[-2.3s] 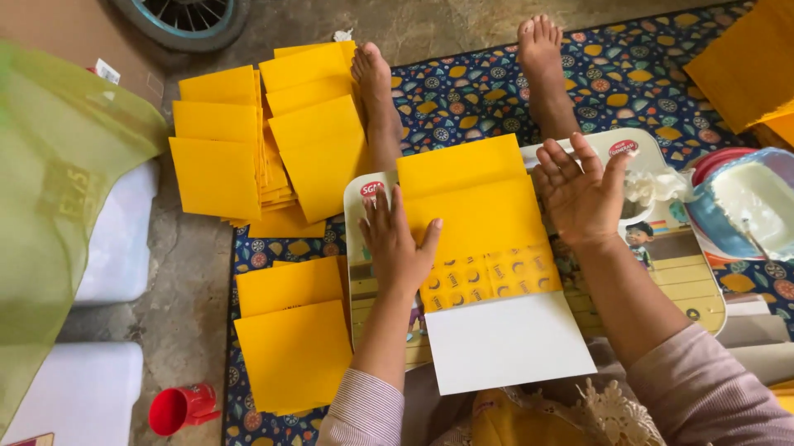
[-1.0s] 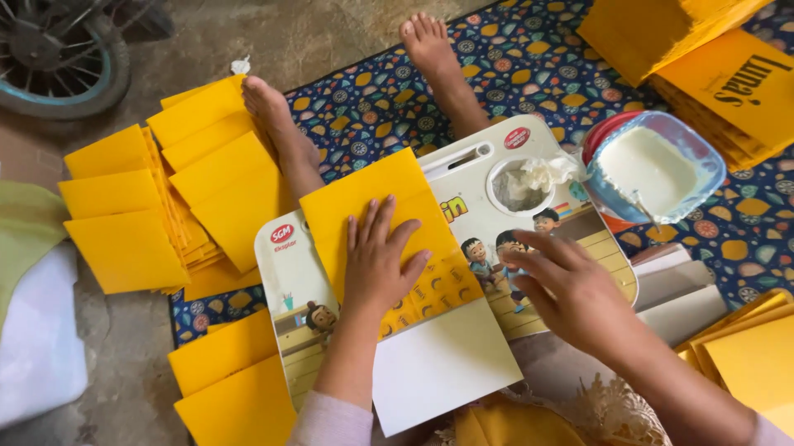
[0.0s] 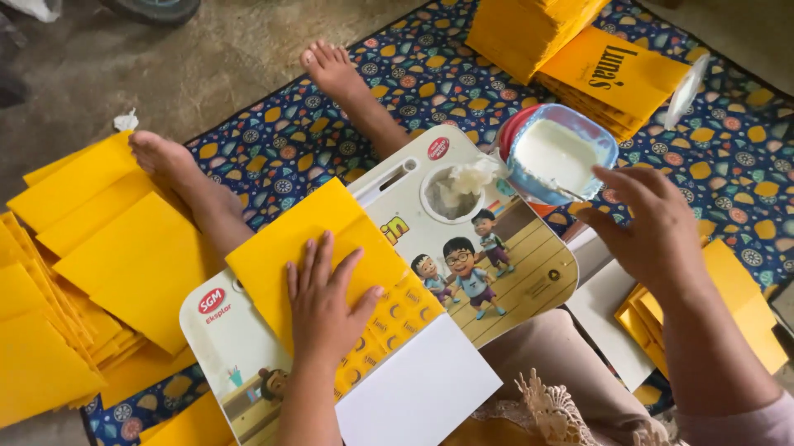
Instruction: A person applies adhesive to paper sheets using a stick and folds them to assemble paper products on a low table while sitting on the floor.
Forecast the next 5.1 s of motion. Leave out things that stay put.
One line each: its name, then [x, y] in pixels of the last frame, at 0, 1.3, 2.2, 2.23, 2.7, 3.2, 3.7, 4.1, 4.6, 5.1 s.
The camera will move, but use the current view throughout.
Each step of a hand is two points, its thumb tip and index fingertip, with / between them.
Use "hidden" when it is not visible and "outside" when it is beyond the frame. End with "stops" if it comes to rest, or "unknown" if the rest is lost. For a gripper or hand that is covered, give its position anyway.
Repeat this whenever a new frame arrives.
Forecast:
yellow paper bag with white flap: [360, 320] [361, 308] [329, 292] [319, 288] [318, 285] [325, 304] [327, 298] [327, 298] [323, 294] [322, 291]
thin glue applicator stick: [574, 196] [601, 163] [650, 154] [647, 153] [562, 212] [596, 143] [623, 127] [601, 141] [534, 182] [440, 252]
left hand: [377, 289]/[360, 253] [303, 272]/[251, 262] [234, 290]/[197, 290] [223, 291]/[185, 293] [370, 270]/[334, 226] [385, 296]/[356, 250] [395, 303]/[357, 248] [404, 321]/[356, 247] stops
right hand: [584, 212]/[597, 168] [601, 164]/[602, 154] [660, 149]/[657, 145] [658, 151]/[656, 145] [551, 221]/[550, 214] [599, 139]/[601, 134] [643, 119]/[643, 106] [604, 132]/[602, 126] [530, 189]/[523, 182] [425, 262]/[420, 268]

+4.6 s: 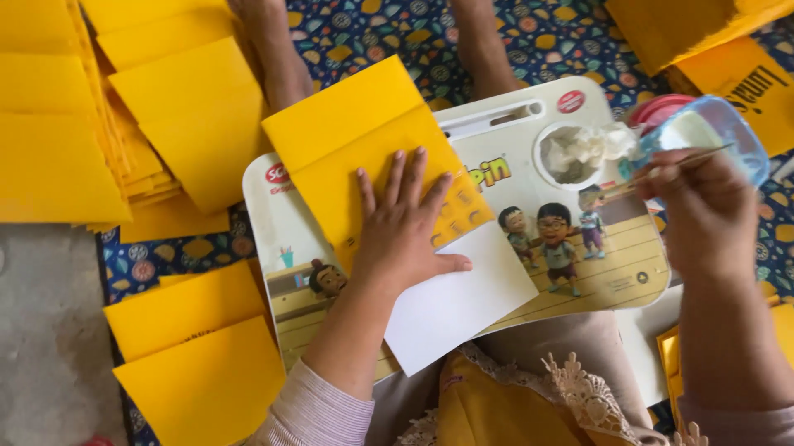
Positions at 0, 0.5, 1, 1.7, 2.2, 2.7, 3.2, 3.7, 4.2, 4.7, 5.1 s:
thin glue applicator stick: [660, 171] [528, 213] [562, 278] [523, 319] [463, 363] [461, 321] [399, 297] [430, 349] [440, 378] [423, 330] [406, 296]
left hand: [471, 266]/[449, 174] [474, 269]/[450, 173] [476, 263]/[452, 172] [477, 262]/[454, 174] [477, 263]/[454, 176] [464, 222]/[446, 168] [449, 203]/[439, 157] [451, 209]/[440, 162] stops
right hand: [664, 176]/[662, 165] [526, 216]/[521, 220] [558, 281]/[551, 276] [516, 323]/[509, 319] [458, 368]/[447, 365] [463, 328]/[459, 325] [391, 292]/[382, 295] [424, 352]/[416, 351] [449, 374]/[441, 376] [422, 324]/[406, 331] [400, 295]/[389, 301]

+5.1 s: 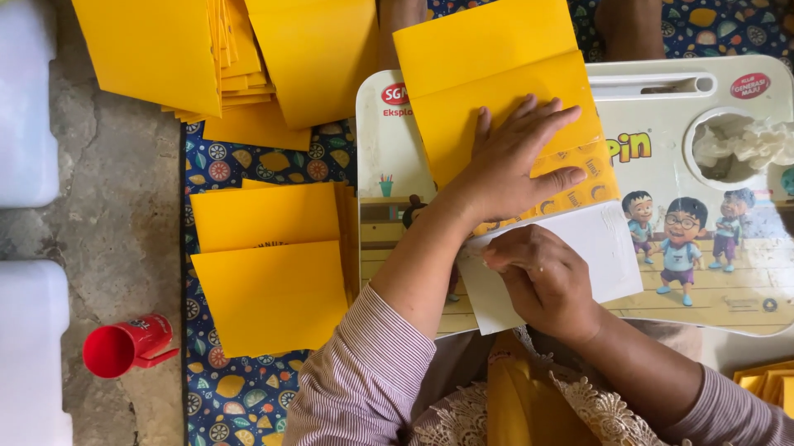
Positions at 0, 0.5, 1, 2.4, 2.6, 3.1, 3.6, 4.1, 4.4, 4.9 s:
thin glue applicator stick: [509, 258] [515, 336] [521, 291] [519, 313] [532, 289] [545, 276] [519, 294] [534, 281] [519, 306] [519, 313]
right hand: [500, 255]/[490, 259] [519, 336]/[513, 328] [518, 301]/[517, 296] [521, 312]/[520, 309] [533, 298]/[530, 293] [552, 285]/[550, 280] [513, 304]/[513, 297] [530, 292]/[530, 283] [525, 324]/[521, 309] [526, 326]/[521, 314]

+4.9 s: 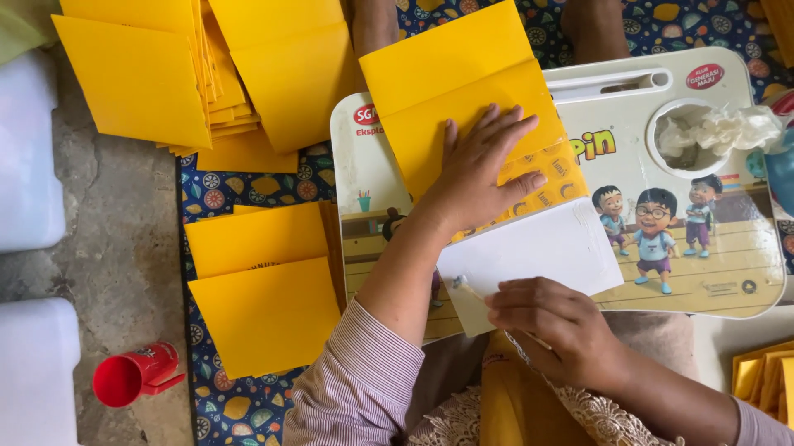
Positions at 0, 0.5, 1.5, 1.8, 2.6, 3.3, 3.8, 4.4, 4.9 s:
yellow paper bag with white flap: [486, 160] [486, 160] [485, 160] [487, 161] [489, 162] [488, 160] [491, 171] stops
thin glue applicator stick: [495, 315] [502, 352] [497, 283] [519, 306] [527, 301] [536, 294] [714, 307] outside outside
left hand: [543, 177]/[534, 125] [543, 178]/[534, 124] [541, 179]/[533, 124] [543, 180]/[533, 126] [543, 182]/[533, 128] [541, 181]/[531, 127] [539, 179]/[535, 124] [521, 180]/[519, 127] [523, 179]/[523, 127]
right hand: [503, 327]/[496, 316] [508, 366]/[495, 353] [496, 295]/[493, 293] [518, 318]/[519, 312] [525, 309]/[528, 305] [531, 312]/[533, 305] [703, 322]/[718, 312] [753, 243]/outside [767, 234]/outside

